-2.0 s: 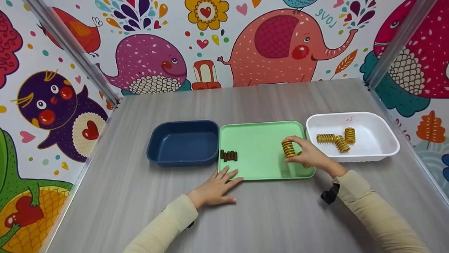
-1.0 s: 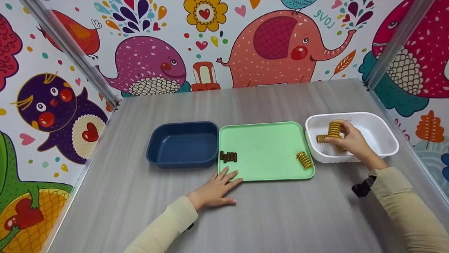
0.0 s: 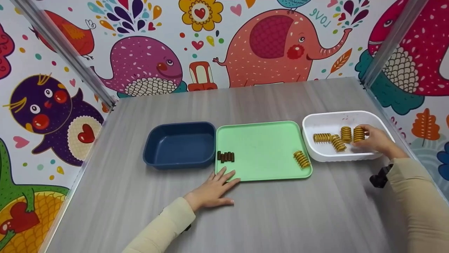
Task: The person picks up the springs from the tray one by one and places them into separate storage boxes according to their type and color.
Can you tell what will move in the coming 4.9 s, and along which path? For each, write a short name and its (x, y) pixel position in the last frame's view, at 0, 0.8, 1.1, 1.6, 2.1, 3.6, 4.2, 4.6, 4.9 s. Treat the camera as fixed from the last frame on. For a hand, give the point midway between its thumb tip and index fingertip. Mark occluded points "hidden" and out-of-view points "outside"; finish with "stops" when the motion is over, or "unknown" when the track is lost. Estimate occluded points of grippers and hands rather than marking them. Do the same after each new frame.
yellow coil spring: (359, 135) (354, 139) (354, 139) (357, 139) (365, 143) stops
yellow coil spring: (302, 160) (302, 160) (302, 160) (302, 160) (302, 160) (302, 160) (302, 160) (297, 161) (292, 162)
right hand: (354, 140) (349, 145) (348, 144) (350, 142) (348, 138) (305, 159) (301, 163) (294, 164) (286, 168)

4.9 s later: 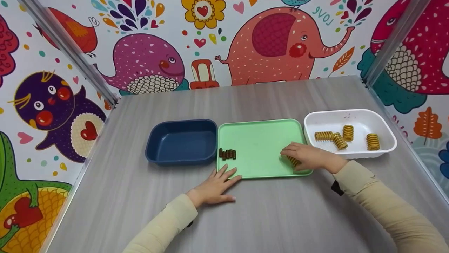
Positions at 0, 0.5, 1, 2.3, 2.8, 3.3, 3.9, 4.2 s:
yellow coil spring: (293, 160) (291, 162) (288, 162) (308, 138) (323, 134) (323, 138) (325, 138) (323, 141)
right hand: (288, 165) (288, 165) (284, 167) (304, 144) (319, 139) (321, 145) stops

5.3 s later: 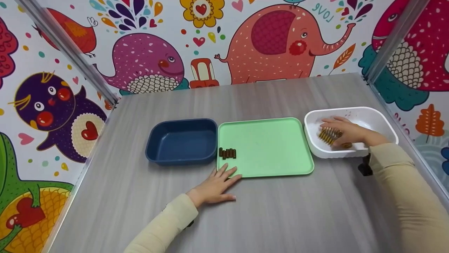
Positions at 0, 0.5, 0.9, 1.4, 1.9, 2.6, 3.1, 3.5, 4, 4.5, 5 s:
small brown spring: (235, 154) (235, 154) (235, 154) (235, 154) (235, 154) (235, 154) (235, 154) (235, 154) (236, 154) (243, 156) (244, 155)
right hand: (326, 140) (320, 136) (296, 153) (286, 172) stops

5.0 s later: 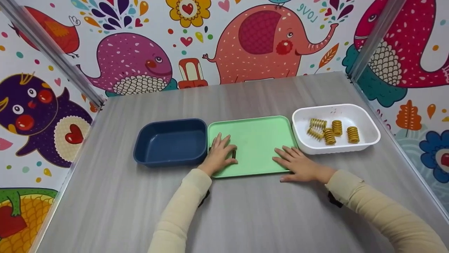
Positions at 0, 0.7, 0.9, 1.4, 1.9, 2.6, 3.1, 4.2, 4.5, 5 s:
small brown spring: (234, 154) (243, 157) (242, 157) (241, 156) (240, 150) (211, 136) (191, 139) (181, 145) (186, 147) (197, 151)
left hand: (237, 159) (244, 164) (244, 163) (243, 163) (241, 156) (214, 141) (194, 143) (185, 149) (185, 149) (190, 135)

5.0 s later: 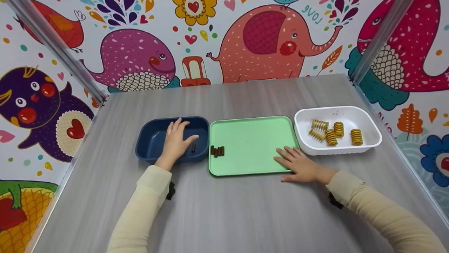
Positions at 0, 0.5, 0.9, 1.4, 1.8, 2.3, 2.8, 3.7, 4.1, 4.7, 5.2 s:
small brown spring: (223, 150) (223, 150) (223, 150) hidden hidden hidden (226, 149) (234, 148) (237, 151) (243, 151) (248, 151)
small brown spring: (220, 151) (220, 151) (220, 151) hidden hidden hidden hidden hidden hidden (238, 152) (244, 152)
small brown spring: (216, 153) (216, 153) (216, 153) hidden hidden hidden hidden hidden hidden hidden (239, 153)
left hand: (193, 133) (209, 147) unknown

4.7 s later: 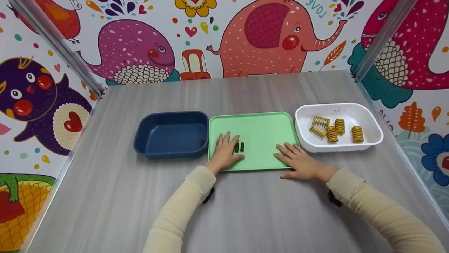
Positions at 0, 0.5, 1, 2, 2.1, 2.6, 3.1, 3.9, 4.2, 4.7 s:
small brown spring: (242, 147) (248, 147) (251, 148) (252, 148) (252, 147) (250, 146) (246, 135) (213, 121) (202, 124) (193, 133)
small brown spring: (237, 148) (244, 148) stops
left hand: (242, 148) (248, 151) (251, 151) (253, 152) unknown

